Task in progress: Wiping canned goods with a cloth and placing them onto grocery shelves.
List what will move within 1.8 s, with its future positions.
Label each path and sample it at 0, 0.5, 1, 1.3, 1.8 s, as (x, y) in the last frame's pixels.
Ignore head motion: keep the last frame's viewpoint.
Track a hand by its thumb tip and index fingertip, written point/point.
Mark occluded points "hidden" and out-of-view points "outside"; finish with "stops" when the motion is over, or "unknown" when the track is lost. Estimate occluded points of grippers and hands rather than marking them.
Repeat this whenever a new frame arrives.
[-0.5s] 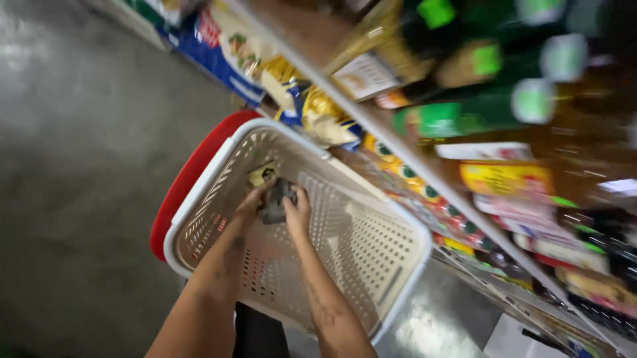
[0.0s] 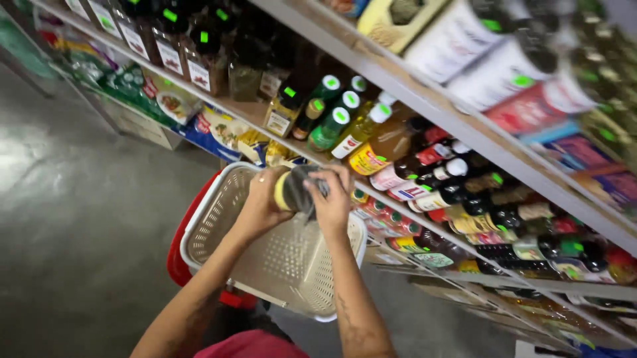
yellow corned beef can: (285, 192) (296, 162) (289, 154) (320, 169) (335, 180)
gray cloth: (304, 190) (367, 187) (315, 166) (357, 172) (374, 185)
left hand: (294, 211)/(287, 167) (313, 177)/(293, 131) (312, 133)/(306, 122) (322, 179)/(314, 119) (298, 158)/(328, 144)
right hand: (303, 181)/(311, 175) (369, 181)/(368, 174) (324, 163)/(331, 140) (361, 165)/(338, 155) (383, 172)/(372, 161)

